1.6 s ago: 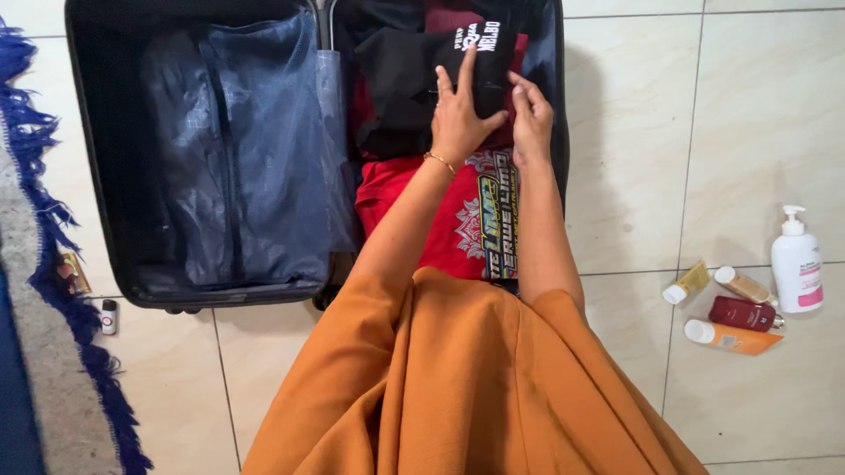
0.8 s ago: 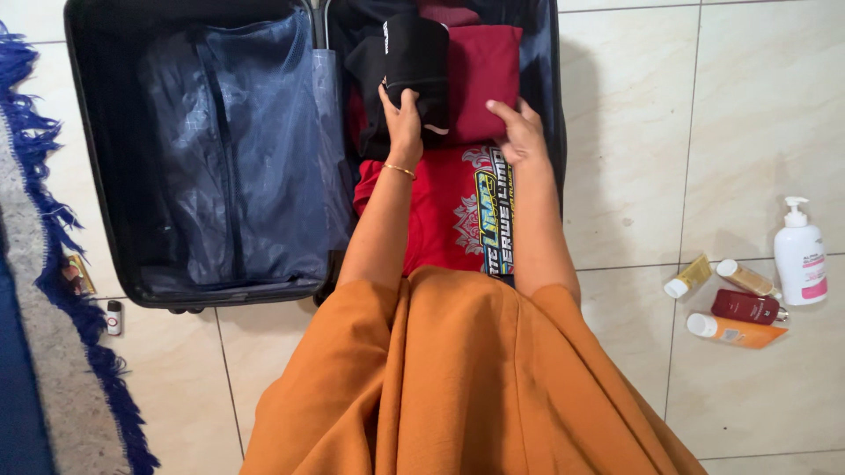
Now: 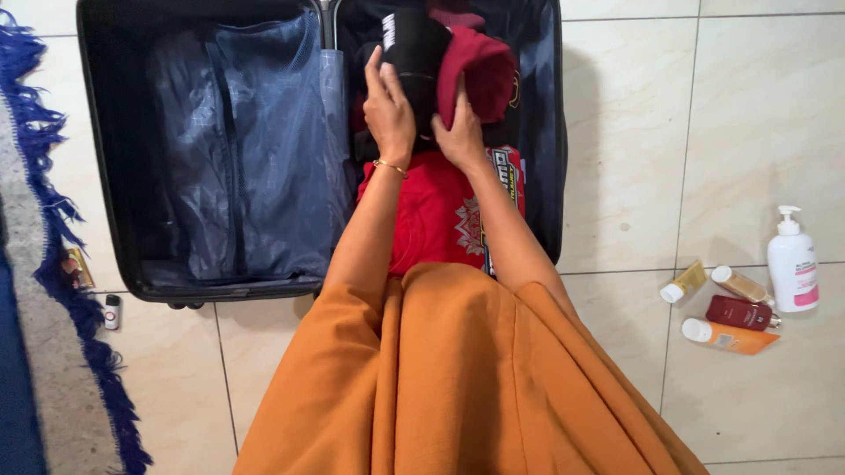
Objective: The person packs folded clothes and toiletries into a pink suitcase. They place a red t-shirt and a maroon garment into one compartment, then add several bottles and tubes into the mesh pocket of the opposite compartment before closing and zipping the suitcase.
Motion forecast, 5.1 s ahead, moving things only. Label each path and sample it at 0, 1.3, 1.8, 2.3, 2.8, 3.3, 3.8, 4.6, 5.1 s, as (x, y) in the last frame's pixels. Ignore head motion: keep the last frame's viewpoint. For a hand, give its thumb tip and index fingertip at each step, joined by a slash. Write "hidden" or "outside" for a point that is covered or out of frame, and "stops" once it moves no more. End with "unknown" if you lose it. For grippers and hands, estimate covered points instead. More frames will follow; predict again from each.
black shirt with white lettering: (409, 66) (375, 85) (369, 82) (357, 82) (358, 81) (357, 79) (362, 82) stops
folded crimson garment: (475, 77) (423, 91) (420, 87) (400, 68) (394, 61) (389, 63) (393, 65) (394, 67) (402, 74)
black garment with gold print: (508, 106) (508, 106) (479, 90) (425, 90) (438, 96) stops
maroon buttoned garment: hidden hidden hidden (478, 86) (483, 86) (482, 72) (494, 98) stops
left hand: (389, 70)/(377, 51) (417, 80)/(373, 42) (411, 79)/(368, 48) (422, 82)/(355, 46) (414, 81)/(352, 48) (413, 79)/(352, 47) (416, 85)/(356, 52) (415, 83)/(355, 53) (408, 83)/(357, 57)
right hand: (436, 117)/(465, 73) (466, 118)/(459, 102) (469, 105)/(493, 92) (455, 120)/(446, 106) (478, 115)/(506, 109) (457, 105)/(481, 80) (497, 101)/(529, 121) (531, 83)/(555, 63) (455, 97)/(469, 75)

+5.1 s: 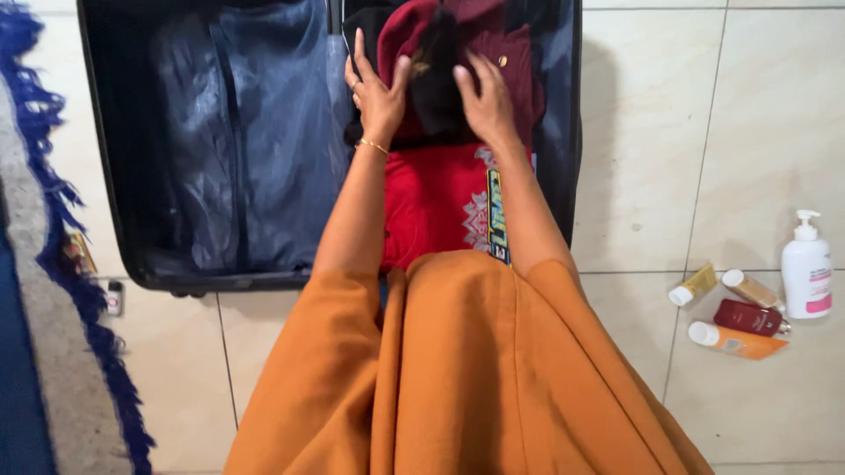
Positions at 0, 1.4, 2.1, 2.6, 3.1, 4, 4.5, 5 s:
black shirt with white lettering: (362, 59) (360, 59) (380, 64) (410, 61) (444, 54) (402, 123) stops
folded crimson garment: (401, 46) (420, 51) (463, 61) (357, 109) stops
black garment with gold print: (438, 77) (489, 81) hidden hidden hidden hidden hidden hidden
left hand: (409, 56)/(353, 27) (382, 57)/(360, 34) (396, 76)/(349, 33) (428, 69)/(411, 25) (452, 71)/(448, 32) (445, 178)/(440, 145) (449, 113)/(447, 72) (460, 124)/(443, 77)
right hand: (458, 71)/(473, 46) (387, 80)/(461, 33) (461, 85)/(475, 49) (496, 81)/(510, 44) (476, 46)/(478, 11) (472, 165)/(482, 140) (461, 80)/(460, 48) (495, 81)/(510, 48)

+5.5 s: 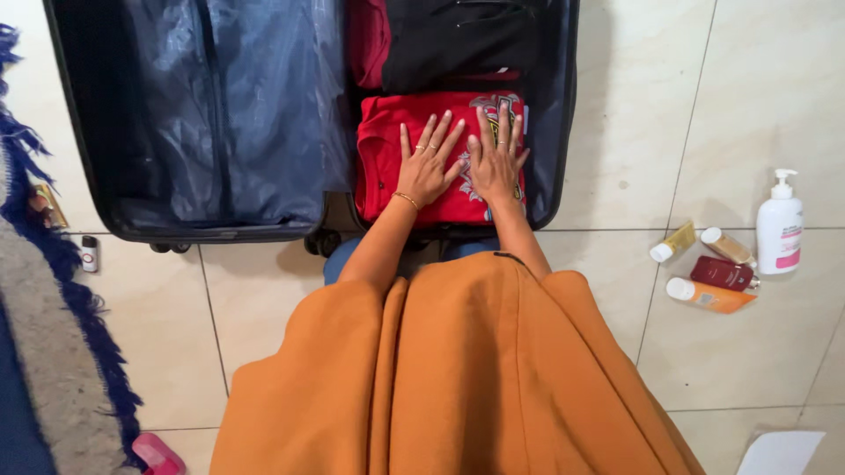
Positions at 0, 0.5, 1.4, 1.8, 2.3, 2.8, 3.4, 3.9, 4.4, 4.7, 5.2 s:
open suitcase with blue lining: (335, 90) (335, 90) (335, 90) (335, 90) (335, 90) (335, 90) (323, 76) (420, 81) (452, 79) (463, 93) (430, 80)
red printed t-shirt: (442, 158) (440, 127) (438, 121) (544, 149) stops
left hand: (463, 158)/(460, 117) (443, 185)/(430, 123) (425, 191)/(441, 130) (447, 181)/(442, 124) (438, 125)/(443, 77) (443, 119)/(434, 57) (338, 146)/(316, 109) (412, 134)/(400, 99) (450, 146)/(435, 108) (468, 164)/(445, 121) (408, 207)/(408, 173)
right hand: (470, 136)/(481, 107) (486, 143)/(489, 147) (488, 136)/(508, 144) (458, 122)/(479, 95) (472, 75)/(490, 43) (480, 83)/(487, 46) (539, 156)/(537, 136) (613, 165)/(610, 143) (643, 156)/(640, 134) (589, 139)/(612, 115) (455, 140)/(470, 120)

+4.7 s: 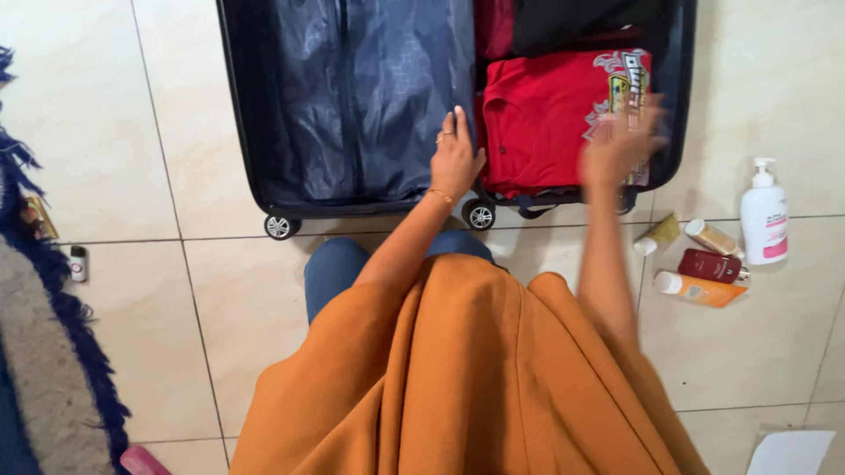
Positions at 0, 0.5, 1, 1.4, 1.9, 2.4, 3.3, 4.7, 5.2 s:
open suitcase with blue lining: (465, 73) (429, 48) stops
left hand: (482, 153)/(457, 111) (423, 198)/(423, 165) (404, 202)/(426, 176) (390, 201)/(411, 172) (480, 46)/(493, 31) outside (538, 55)/(541, 21) unknown
right hand: (606, 122)/(630, 97) (467, 129)/(483, 109) (468, 141)/(482, 125) (459, 137)/(474, 122) (517, 45)/(534, 15) (496, 26)/outside (507, 37)/(535, 13) (510, 87)/(528, 62) (509, 72)/(530, 44)

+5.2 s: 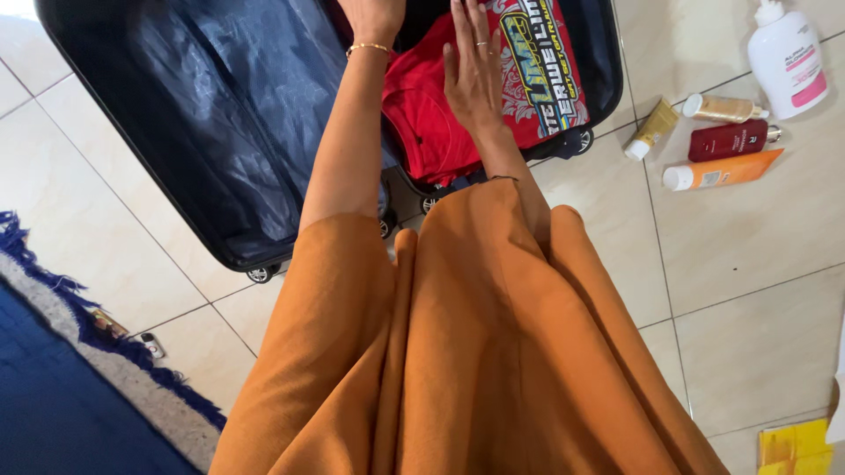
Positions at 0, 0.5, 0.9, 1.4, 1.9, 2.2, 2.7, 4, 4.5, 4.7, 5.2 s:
navy strap with buckle: hidden hidden hidden hidden (459, 90) (460, 86) (458, 81) (463, 75) (464, 71) (465, 68) (468, 66)
navy strap with buckle: (500, 178) (500, 178) (500, 178) (500, 178) (507, 177) (504, 185) (491, 113) (474, 111) (471, 105) stops
right hand: (450, 42)/outside (460, 12)/(453, 5) (466, 68)/(465, 55) (516, 138)/(531, 127) (524, 136)/(526, 131) (494, 172)/(489, 175) (485, 105)/(478, 92) (483, 88)/(483, 85) (488, 93)/(487, 73) (486, 92)/(491, 83) (483, 90)/(488, 82)

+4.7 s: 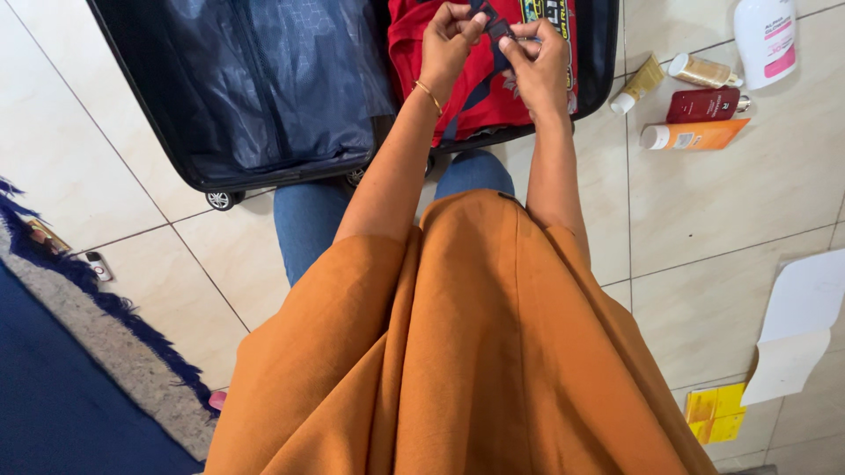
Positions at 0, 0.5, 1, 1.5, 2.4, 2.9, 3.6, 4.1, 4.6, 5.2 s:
navy strap with buckle: (483, 13) (486, 11) (485, 11) (483, 14) hidden hidden hidden hidden outside outside
navy strap with buckle: (500, 37) (499, 36) (494, 35) (488, 37) (490, 23) (482, 39) stops
left hand: (484, 17)/(474, 15) (485, 14)/(479, 12) (476, 10)/(478, 7) (475, 14)/(468, 15) (457, 86)/(451, 71) (469, 127)/(453, 99) (448, 141)/(448, 94) (504, 145)/(517, 107) (613, 178)/(643, 148) (643, 175)/(656, 147)
right hand: (504, 41)/(512, 33) (502, 38)/(509, 31) (493, 31)/(500, 25) (495, 25)/(493, 16) (522, 78)/(535, 65) (578, 91)/(585, 77) (534, 115)/(552, 89) (530, 116)/(547, 85) (660, 159)/(686, 145) (676, 146)/(692, 133)

